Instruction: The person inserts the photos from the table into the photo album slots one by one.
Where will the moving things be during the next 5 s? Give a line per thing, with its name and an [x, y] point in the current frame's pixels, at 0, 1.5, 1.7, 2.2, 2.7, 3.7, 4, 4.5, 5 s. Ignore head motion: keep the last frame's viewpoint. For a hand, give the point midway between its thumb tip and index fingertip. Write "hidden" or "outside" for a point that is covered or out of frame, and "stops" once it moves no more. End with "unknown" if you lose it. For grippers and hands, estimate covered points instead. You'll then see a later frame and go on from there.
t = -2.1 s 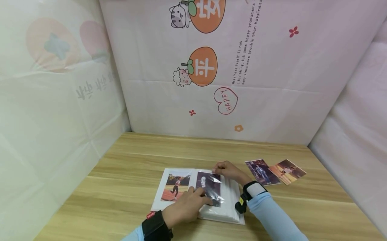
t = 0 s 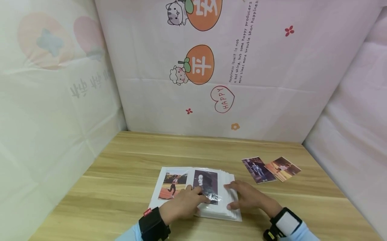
black-and-white portrait photo: [206, 186] [206, 186] [205, 185] [203, 177] hidden hidden hidden hidden hidden
left hand: [209, 208] [220, 207] [219, 206] [210, 192] [196, 181] [165, 189] [163, 194] [163, 201] [162, 201]

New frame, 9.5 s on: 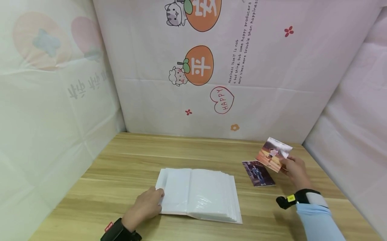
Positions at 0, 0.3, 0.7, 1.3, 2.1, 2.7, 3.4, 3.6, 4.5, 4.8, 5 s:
orange photo of a running child: [274, 155] [270, 154] [252, 153] [223, 153] [199, 155] [194, 150] [187, 151] [186, 151] [180, 155] stops
left hand: [165, 202] [165, 203] [167, 204] [169, 203] [174, 200] [176, 202] [175, 202] stops
right hand: [285, 159] [279, 158] [266, 154] [238, 149] [216, 150] [211, 149] [206, 148] [204, 148] [197, 148] stops

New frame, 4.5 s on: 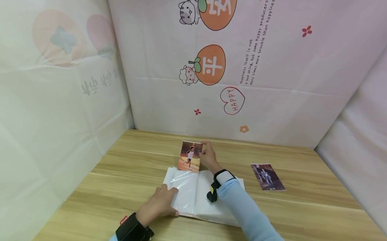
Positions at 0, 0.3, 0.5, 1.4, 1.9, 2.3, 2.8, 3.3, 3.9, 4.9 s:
orange photo of a running child: [190, 156] [190, 156] [190, 157] [186, 163] [185, 169] [183, 172] [183, 174] [183, 175] [182, 179] [181, 188]
right hand: [205, 149] [206, 149] [206, 149] [201, 155] [199, 159] [198, 161] [197, 163] [195, 164] [194, 170] [194, 175]

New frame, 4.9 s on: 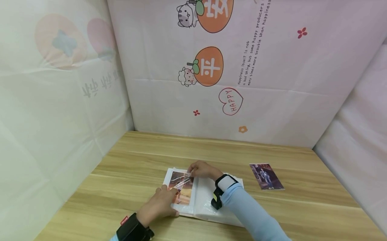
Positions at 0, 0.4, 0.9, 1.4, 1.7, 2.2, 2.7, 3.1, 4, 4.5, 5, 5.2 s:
left hand: [182, 204] [182, 204] [182, 204] [182, 203] [182, 204] [182, 204] [189, 205] [211, 217] [211, 225] [211, 222] [213, 221] [214, 222]
right hand: [194, 175] [195, 172] [206, 175] [222, 183] [229, 188] [230, 191] unknown

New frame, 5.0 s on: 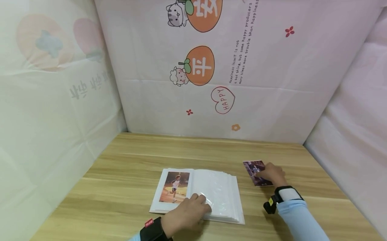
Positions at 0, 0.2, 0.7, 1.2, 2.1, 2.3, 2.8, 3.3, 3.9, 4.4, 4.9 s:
dark purple photo of a person in blue: [258, 173] [258, 173] [259, 174] [261, 172] [249, 158] [241, 153] [222, 150] [210, 153] [213, 154] stops
right hand: [265, 174] [266, 175] [269, 173] [275, 168] [262, 157] [254, 154] [235, 152] [223, 156] [226, 156] stops

